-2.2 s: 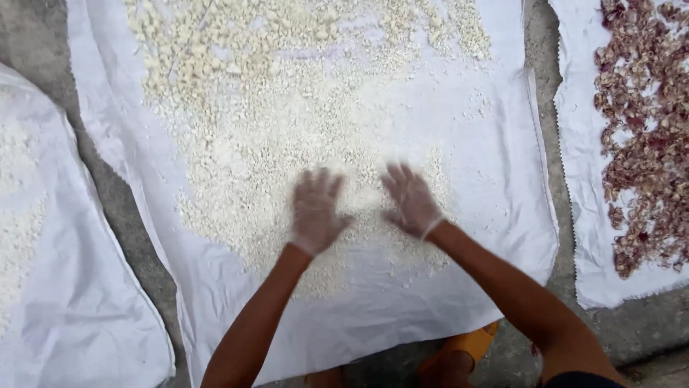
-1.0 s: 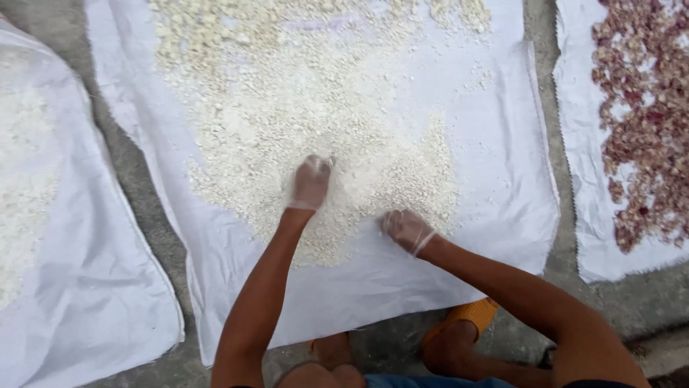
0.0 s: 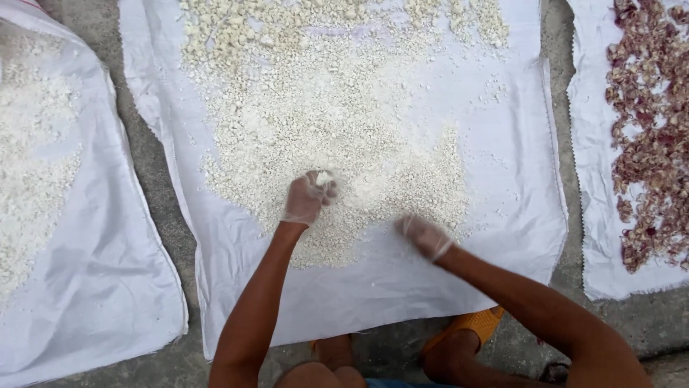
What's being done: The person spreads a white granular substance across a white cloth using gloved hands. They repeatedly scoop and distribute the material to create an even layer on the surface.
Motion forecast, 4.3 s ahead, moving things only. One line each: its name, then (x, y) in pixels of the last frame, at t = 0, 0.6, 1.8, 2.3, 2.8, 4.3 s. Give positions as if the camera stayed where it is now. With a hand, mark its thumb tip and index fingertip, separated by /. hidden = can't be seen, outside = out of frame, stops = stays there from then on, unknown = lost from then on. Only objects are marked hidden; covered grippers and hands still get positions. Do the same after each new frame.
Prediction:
white cloth sheet: (350, 149) (350, 149) (346, 159) (374, 173) (337, 168) (367, 41)
white crumbly granules: (332, 127) (330, 131) (328, 139) (332, 99) (328, 71) (344, 19)
left hand: (331, 183)/(331, 176) (345, 187)/(340, 174) (218, 298)/(203, 313) (118, 227)/(113, 248) (180, 277)/(174, 291) (353, 91)/(347, 90)
right hand: (400, 231)/(394, 236) (415, 189)/(426, 186) (528, 243)/(546, 243) outside outside (405, 75)/(414, 45)

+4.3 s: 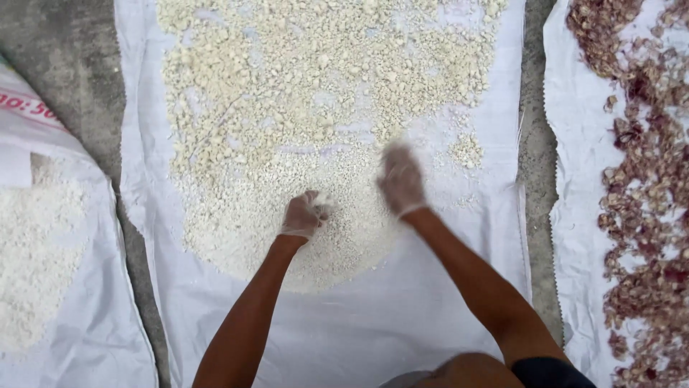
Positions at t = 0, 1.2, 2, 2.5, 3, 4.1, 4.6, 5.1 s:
white crumbly granules: (318, 129) (305, 131) (301, 123) (317, 123) (321, 131) (329, 131) (322, 130) (321, 126)
left hand: (316, 201)/(316, 194) (310, 184)/(312, 183) (354, 144)/(331, 109) (318, 148)/(284, 114) (311, 175)/(319, 168) (261, 143)/(226, 126) (269, 150)/(265, 163) (281, 194)/(287, 202)
right hand: (382, 173)/(392, 146) (384, 197)/(397, 155) (356, 198)/(358, 145) (348, 214)/(345, 166) (376, 191)/(360, 187) (346, 149)/(340, 133) (315, 166)/(331, 158) (307, 180)/(313, 168)

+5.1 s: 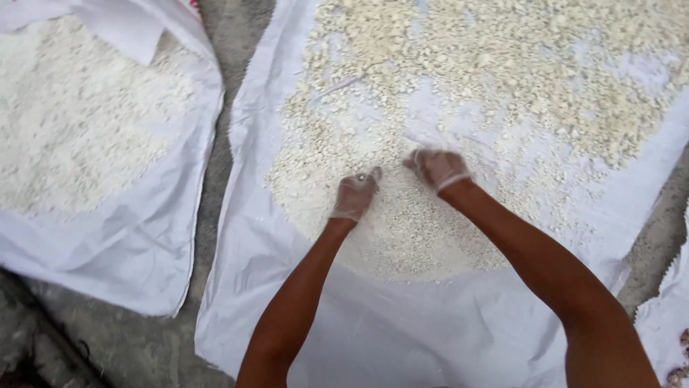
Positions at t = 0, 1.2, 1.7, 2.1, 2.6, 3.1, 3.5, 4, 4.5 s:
white crumbly granules: (452, 124) (454, 118) (442, 120) (439, 123) (427, 126) (432, 119) (442, 121) (433, 104) (439, 91)
left hand: (379, 173)/(377, 183) (327, 127)/(315, 90) (333, 143)/(331, 149) (323, 139)/(321, 133) (338, 131)/(339, 120) (371, 174)/(390, 168) (379, 138)/(371, 141) (372, 138)/(371, 131) (371, 99)/(352, 53)
right hand: (410, 170)/(417, 160) (327, 149)/(336, 131) (354, 133)/(357, 139) (360, 146)/(353, 143) (388, 136)/(399, 129) (381, 86)/(389, 56) (402, 123)/(409, 123) (434, 47)/(477, 17) (377, 84)/(410, 36)

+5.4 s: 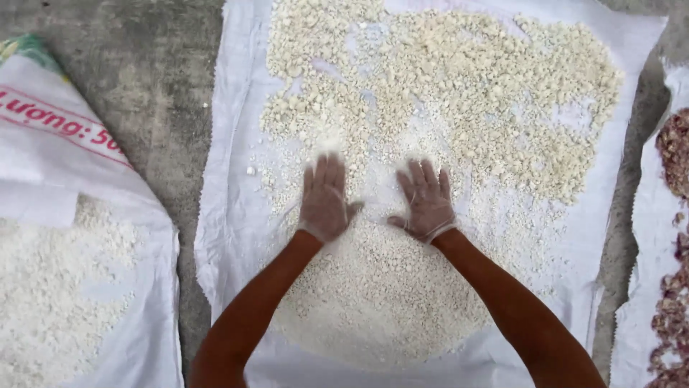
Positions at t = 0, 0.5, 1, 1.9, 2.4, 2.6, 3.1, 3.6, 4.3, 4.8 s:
white crumbly granules: (415, 172) (418, 158) (422, 164) (428, 165) (425, 165) (424, 166) (419, 162) (433, 161) (433, 152) (424, 155)
left hand: (365, 200)/(344, 156) (375, 159)/(377, 126) (425, 116)/(427, 81) (362, 173)/(333, 130) (341, 130)/(301, 81) (341, 187)/(306, 141) (350, 55)/(302, 13) (338, 90)/(293, 45) (372, 124)/(332, 73) (386, 57)/(347, 3)

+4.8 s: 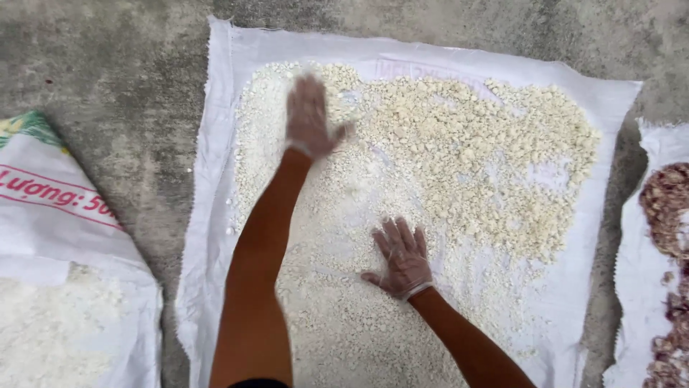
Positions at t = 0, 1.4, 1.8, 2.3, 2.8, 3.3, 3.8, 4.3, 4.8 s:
left hand: (356, 126)/(320, 78) (305, 230)/(267, 185) (297, 200)/(268, 157) (349, 142)/(321, 100) (380, 179)/(356, 129) (350, 125)/(315, 82) (434, 102)/(403, 64) (409, 183)/(394, 139) (400, 187)/(402, 175)

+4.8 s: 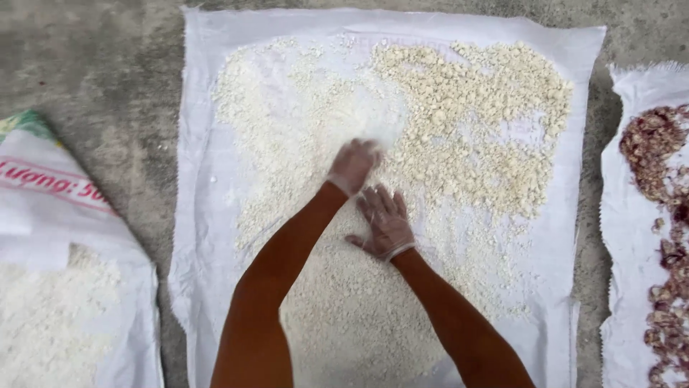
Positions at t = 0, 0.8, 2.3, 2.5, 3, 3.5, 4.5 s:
white crumbly granules: (382, 194) (368, 214) (370, 214) (372, 214) (375, 207) (378, 217) (374, 198)
left hand: (378, 160)/(380, 150) (299, 280)/(295, 275) (367, 287)/(367, 276) (336, 279)/(343, 272) (342, 287)/(339, 287) (376, 228)/(374, 209) (330, 218)/(297, 189)
right hand: (342, 242)/(353, 197) (311, 245)/(319, 225) (384, 277)/(381, 264) (396, 266)/(402, 261) (374, 181)/(371, 167) (374, 222)/(376, 205) (392, 157)/(415, 114)

